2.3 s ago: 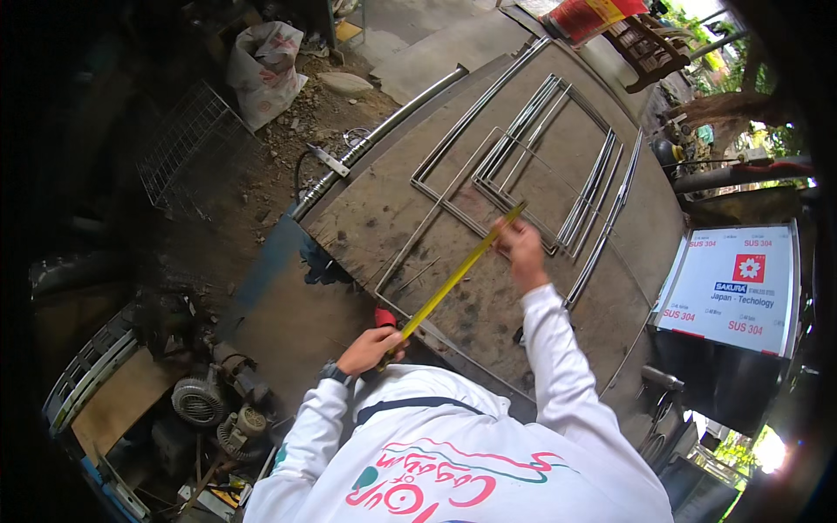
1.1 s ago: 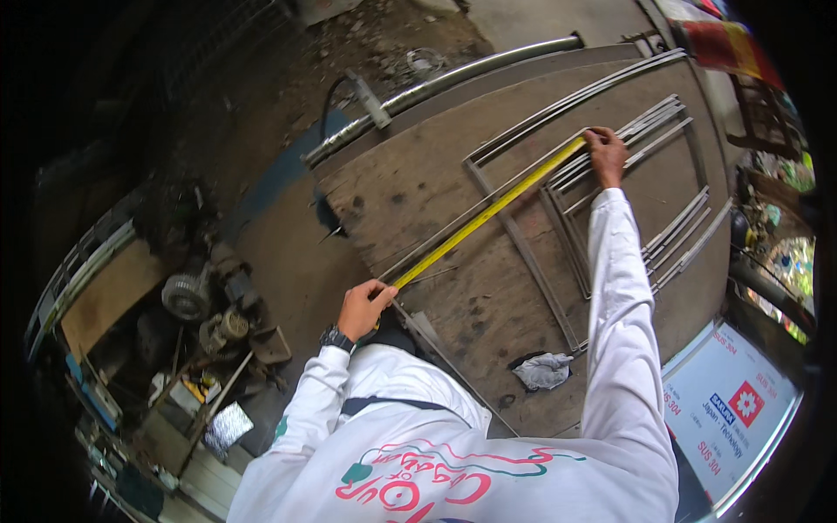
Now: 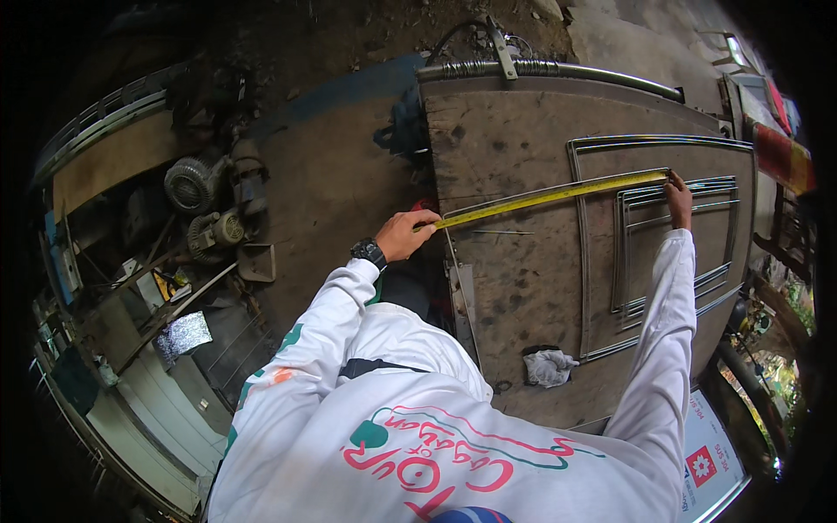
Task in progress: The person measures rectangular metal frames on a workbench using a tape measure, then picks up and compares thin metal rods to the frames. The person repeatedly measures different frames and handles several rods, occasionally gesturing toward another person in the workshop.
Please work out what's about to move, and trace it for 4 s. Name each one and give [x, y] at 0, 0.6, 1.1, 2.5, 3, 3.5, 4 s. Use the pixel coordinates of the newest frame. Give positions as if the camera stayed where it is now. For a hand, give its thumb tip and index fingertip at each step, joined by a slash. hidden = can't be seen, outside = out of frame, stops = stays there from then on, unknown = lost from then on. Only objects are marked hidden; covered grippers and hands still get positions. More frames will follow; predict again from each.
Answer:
right hand: [665, 182]/[669, 169] [633, 315]/[639, 308] [488, 386]/[498, 381] [482, 376]/[490, 373] stops

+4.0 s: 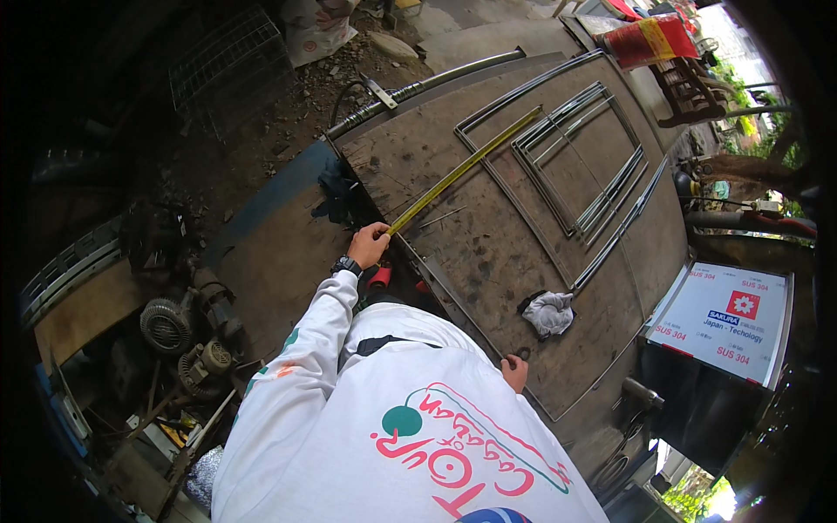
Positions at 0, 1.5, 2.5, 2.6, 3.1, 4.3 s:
yellow tape measure: [458, 171] [459, 170] [441, 214] [459, 218] [484, 318] [552, 402]
left hand: [387, 235]/[387, 230] [385, 235]/[385, 228] [440, 231]/[445, 246] [459, 223]/[463, 244] [498, 296]/[495, 303] [540, 390]/[537, 366]
right hand: [504, 361]/[508, 358] [504, 360]/[508, 358] [489, 312]/[484, 306] [469, 297]/[461, 284] [485, 325]/[476, 321] [544, 413]/[559, 398]

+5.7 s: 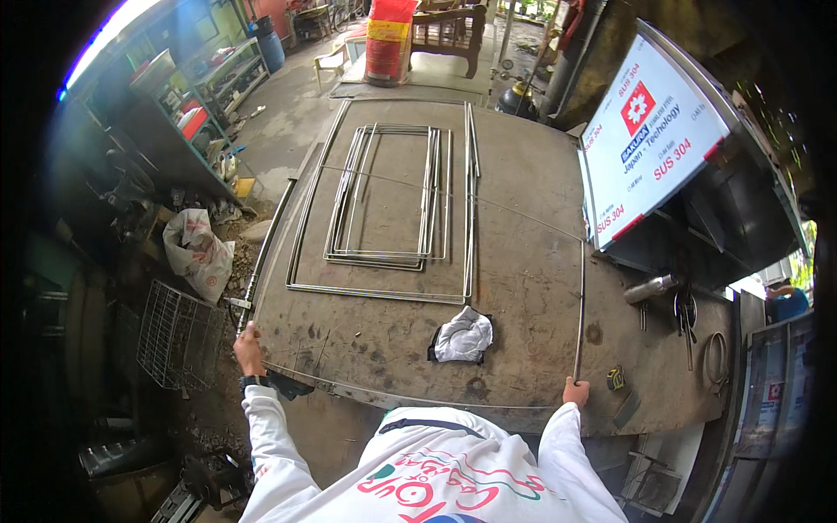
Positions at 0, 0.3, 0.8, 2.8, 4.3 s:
large rectangular metal rod frame: [425, 290] [419, 290] [426, 286] [426, 259] [505, 285]
left hand: [251, 322]/[257, 334] [209, 308]/[220, 313] [211, 339]/[220, 341] [431, 380]/[442, 384] [405, 366]/[413, 379]
right hand: [572, 379]/[575, 386] [573, 369]/[569, 380] [614, 335]/[600, 330] [489, 358]/[463, 365] [503, 390]/[508, 369]

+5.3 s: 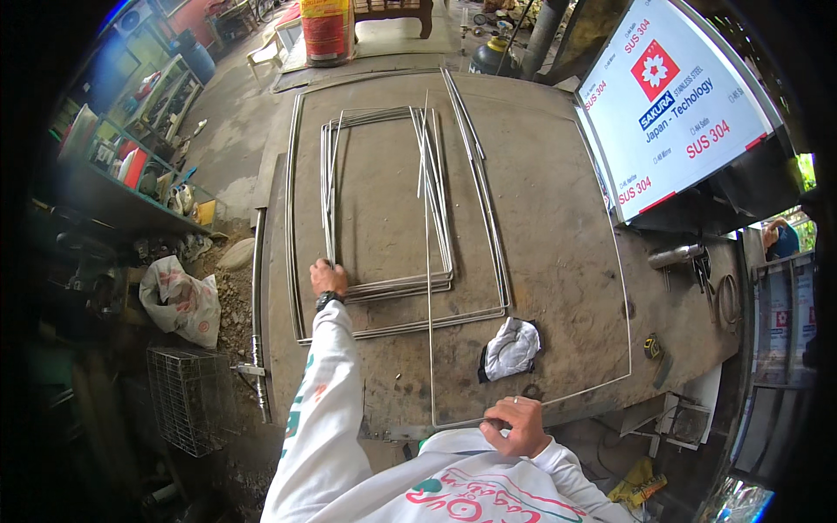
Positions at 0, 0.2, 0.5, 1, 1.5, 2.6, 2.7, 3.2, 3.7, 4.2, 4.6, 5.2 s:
large rectangular metal rod frame: [526, 268] [519, 242] [518, 223] [531, 230] [558, 228] [709, 248] [687, 230] [444, 134] [413, 213] [393, 217] [397, 264] hidden
bunch of small metal rod frames: [386, 207] [388, 205] [383, 205] [387, 208] [388, 211] [360, 292] [357, 319] [323, 389] [274, 487] [215, 511] outside [456, 355]
left hand: [340, 266]/[324, 263] [335, 265]/[325, 263] [335, 269]/[326, 271] [340, 274]/[332, 274] [343, 272]/[332, 274] [313, 347]/[327, 367] [312, 372]/[326, 389] [309, 446]/[322, 457] outside outside outside [402, 408]/[410, 424]
right hand: [486, 425]/[492, 421] [482, 397]/[488, 394] [484, 373]/[492, 371] [506, 376]/[513, 376] [525, 376]/[531, 376] unknown

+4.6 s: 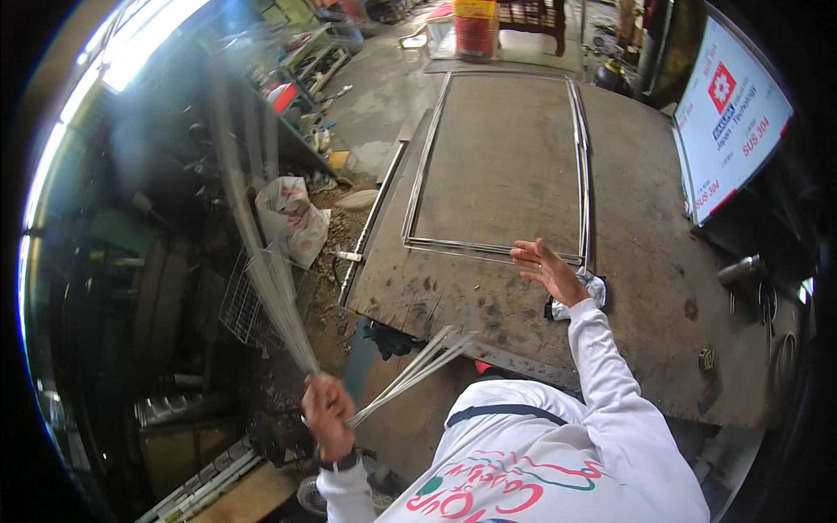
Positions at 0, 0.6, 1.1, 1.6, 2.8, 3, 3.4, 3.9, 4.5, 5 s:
bunch of small metal rod frames: [314, 281] [522, 268] [501, 257] [502, 255] [514, 263] [516, 258] [516, 259] [506, 255] [503, 262] [503, 262]
single thin metal rod frame: hidden hidden hidden hidden [534, 252] [540, 236] [542, 228] [687, 201] [705, 275] [647, 342]
left hand: [306, 377]/[326, 397] [469, 303]/[470, 323] [449, 316]/[440, 313] [470, 293]/[462, 290] [475, 301]/[478, 306] [476, 294]/[478, 300] [471, 281]/[474, 289] [447, 284]/[446, 290] [572, 143]/[552, 116] [574, 203]/[574, 226]
right hand: [542, 244]/[519, 247] [580, 303]/[581, 306] [551, 324]/[552, 324] [548, 314]/[549, 313] [579, 304]/[578, 305] [571, 301]/[570, 308] [580, 280]/[573, 288] [700, 254]/[687, 255] [787, 333]/[784, 341] [736, 355]/[736, 353]

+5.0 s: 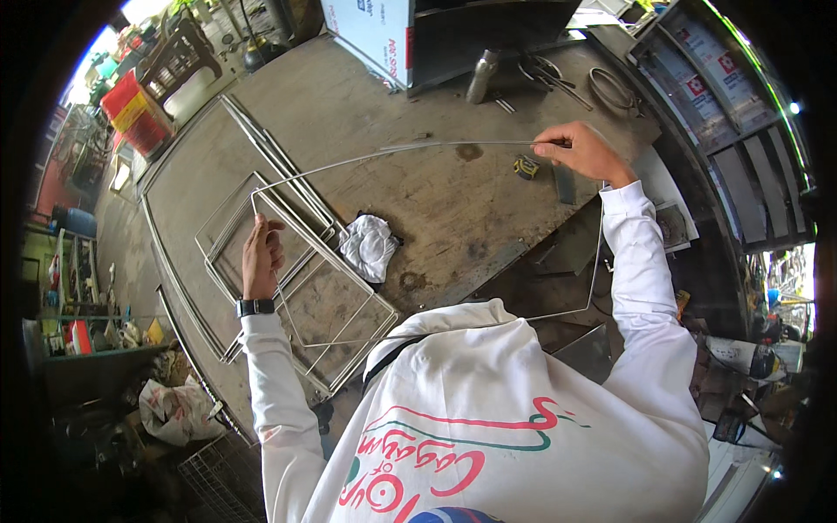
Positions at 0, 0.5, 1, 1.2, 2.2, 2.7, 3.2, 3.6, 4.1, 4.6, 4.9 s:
single thin metal rod frame: [429, 242] [404, 235] [392, 229] [381, 232] [412, 310] [410, 435] [424, 459] [433, 463] [479, 485] [512, 477] [527, 483]
left hand: [259, 216]/[280, 228] [244, 228]/[272, 232] [231, 232]/[260, 234] [223, 244]/[257, 245] [370, 426]/[379, 418] outside unknown
right hand: [537, 151]/[538, 148] [550, 138]/[541, 130] [569, 121]/[554, 121] [558, 112]/[543, 112] [407, 100]/[397, 95] [256, 317]/[253, 324] [336, 438]/[328, 432] [394, 482]/[386, 479] [448, 496]/[444, 492] [533, 495]/[521, 498] [535, 479]/[528, 475]

